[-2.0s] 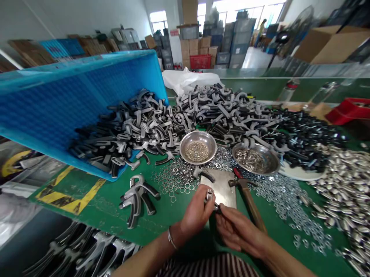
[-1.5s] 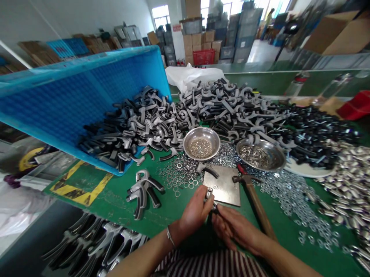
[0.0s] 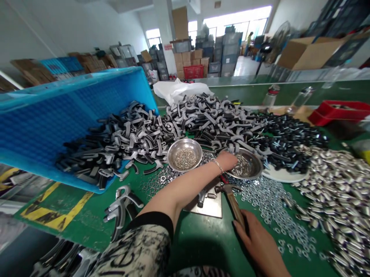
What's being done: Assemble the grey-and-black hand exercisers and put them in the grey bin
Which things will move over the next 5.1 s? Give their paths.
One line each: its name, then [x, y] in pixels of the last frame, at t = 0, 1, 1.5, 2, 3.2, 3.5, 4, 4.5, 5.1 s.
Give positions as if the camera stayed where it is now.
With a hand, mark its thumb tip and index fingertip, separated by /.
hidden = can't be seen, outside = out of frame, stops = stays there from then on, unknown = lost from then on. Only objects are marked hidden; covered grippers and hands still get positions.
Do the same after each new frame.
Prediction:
wooden-handled claw hammer: [235, 208] [245, 212] stops
grey-and-black hand exerciser body with spring: [201, 198] [202, 197] [201, 198] [201, 199] [198, 195] [198, 192] [203, 199] [200, 225] [201, 231]
grey-and-black hooked handle half: hidden hidden hidden hidden hidden hidden [177, 173] [182, 224] [191, 219]
left hand: [232, 162]/[232, 166] [205, 188]/[203, 190] [204, 189]/[202, 191] [206, 190]/[203, 192] [215, 149]/[216, 149] [225, 142]/[224, 142] [175, 176]/[179, 163] [186, 204]/[190, 211] [192, 214]/[196, 214]
right hand: [238, 222]/[239, 213] [236, 216]/[240, 222] [242, 222]/[244, 225] [239, 220]/[240, 222] [213, 200]/[209, 198] [213, 194]/[209, 189] [212, 190]/[209, 188] [199, 206]/[203, 209] [198, 218]/[200, 224]

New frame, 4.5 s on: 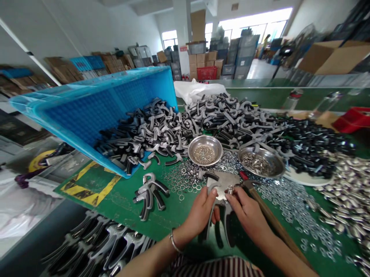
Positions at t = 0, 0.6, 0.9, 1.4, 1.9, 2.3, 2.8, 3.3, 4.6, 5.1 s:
wooden-handled claw hammer: [263, 209] [263, 209] [263, 209] [263, 209] [263, 209] [263, 209] [263, 209] [263, 209] [264, 197] [246, 200]
grey-and-black hand exerciser body with spring: [228, 212] [228, 217] [229, 225] [224, 201] [225, 199] [226, 197] [225, 195] [224, 197] [226, 197] [223, 198]
grey-and-black hooked handle half: [210, 209] [216, 206] [223, 219] [229, 197] [229, 196] [230, 195] [228, 192] [229, 194] [228, 199] [226, 200]
left hand: [217, 190]/[217, 198] [221, 201]/[221, 203] [240, 243]/[225, 211] [235, 182]/[228, 178] unknown
right hand: [228, 194]/[229, 198] [228, 205]/[228, 211] [228, 216]/[223, 218] [255, 166]/[253, 167] [254, 163]/[256, 160] [254, 157]/[255, 154] [245, 195]/[248, 198] [240, 182]/[239, 185] [256, 198]/[255, 197] [242, 201]/[243, 207]

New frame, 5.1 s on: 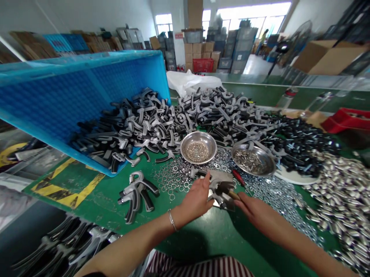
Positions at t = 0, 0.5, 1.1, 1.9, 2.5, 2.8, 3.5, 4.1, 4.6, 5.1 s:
wooden-handled claw hammer: [239, 200] [272, 217] stops
red-handled screwdriver: [240, 180] [239, 179] [231, 171] [218, 168] [236, 167] [229, 170] [228, 172] [216, 173] [246, 192] [246, 192]
grey-and-black hand exerciser body with spring: [216, 196] [213, 188] [212, 186] [212, 187] [214, 186] [213, 185] [212, 185] [212, 186] [212, 189] [212, 189]
left hand: [213, 199]/[212, 172] [210, 189]/[211, 178] [212, 194]/[210, 181] [213, 194]/[210, 181] [213, 194]/[210, 180] [215, 192]/[211, 180] [214, 193]/[209, 180] [214, 193]/[209, 181] [192, 150]/[193, 151] [196, 153]/[196, 154]
right hand: [236, 202]/[236, 206] [247, 183]/[248, 183] [228, 170]/[229, 172] [214, 170]/[219, 171] [229, 169]/[233, 170] [222, 173]/[224, 173] [223, 173]/[226, 174] [215, 175]/[217, 175] [228, 168]/[226, 169] [198, 152]/[198, 148]

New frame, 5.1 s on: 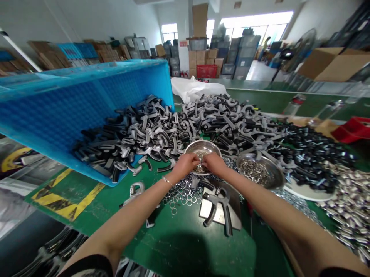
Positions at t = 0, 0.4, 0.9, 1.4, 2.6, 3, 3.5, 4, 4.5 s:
wooden-handled claw hammer: [282, 242] [282, 242] [282, 242] [282, 242] [282, 242] [287, 248] [288, 248] [283, 240] [260, 214]
left hand: [199, 165]/[199, 166] [222, 199]/[217, 199] [221, 199]/[217, 199] [217, 201]/[218, 198] [216, 204]/[221, 196] [221, 198]/[218, 198] [226, 204]/[222, 202] [216, 196]/[220, 195] [215, 206]/[221, 199]
right hand: [200, 163]/[201, 158] [218, 172]/[217, 173] [223, 201]/[223, 202] [222, 201]/[219, 201] [265, 229]/[253, 217] [299, 270]/[291, 251] [296, 260]/[289, 240] [290, 252]/[278, 249] [259, 217]/[257, 227]

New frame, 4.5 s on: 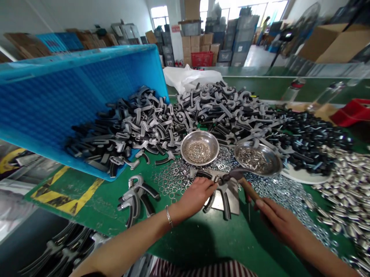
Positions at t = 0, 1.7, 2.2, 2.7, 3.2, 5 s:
wooden-handled claw hammer: [256, 199] hidden [256, 198] [264, 198] [267, 201] [269, 229]
grey-and-black hand exerciser body with spring: [217, 194] [218, 193] [219, 192] [219, 193] [220, 193] [128, 198]
grey-and-black hooked handle half: [225, 199] [225, 199] [225, 200] [225, 201] [227, 201] [134, 203]
left hand: [212, 195]/[219, 187] [195, 149]/[196, 151] [222, 173]/[221, 176] [221, 174]/[219, 177] [220, 178]/[220, 174] [180, 185]/[184, 181]

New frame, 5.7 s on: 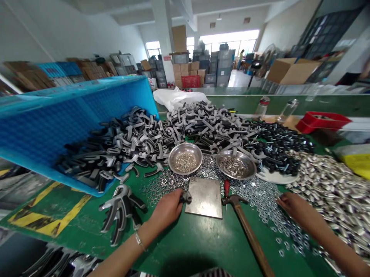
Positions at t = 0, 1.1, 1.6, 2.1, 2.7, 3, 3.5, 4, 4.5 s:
grey-and-black short handle half: [185, 197] [207, 176] [214, 178] [202, 191] [180, 217] [181, 220] [187, 208] [188, 224] [170, 242]
shiny metal spring: hidden [228, 194] [215, 201] [226, 208] [202, 208] [200, 208] [207, 205] [196, 210] [178, 210]
left hand: [179, 200]/[184, 196] [204, 172]/[207, 172] [212, 173]/[212, 174] unknown
right hand: [277, 200]/[282, 203] [230, 194]/[225, 190] [219, 202]/[215, 200] [227, 210]/[224, 204] [200, 208]/[200, 208] [201, 208]/[199, 206] [207, 206]/[209, 202] [195, 213]/[196, 212] [177, 207]/[176, 207]

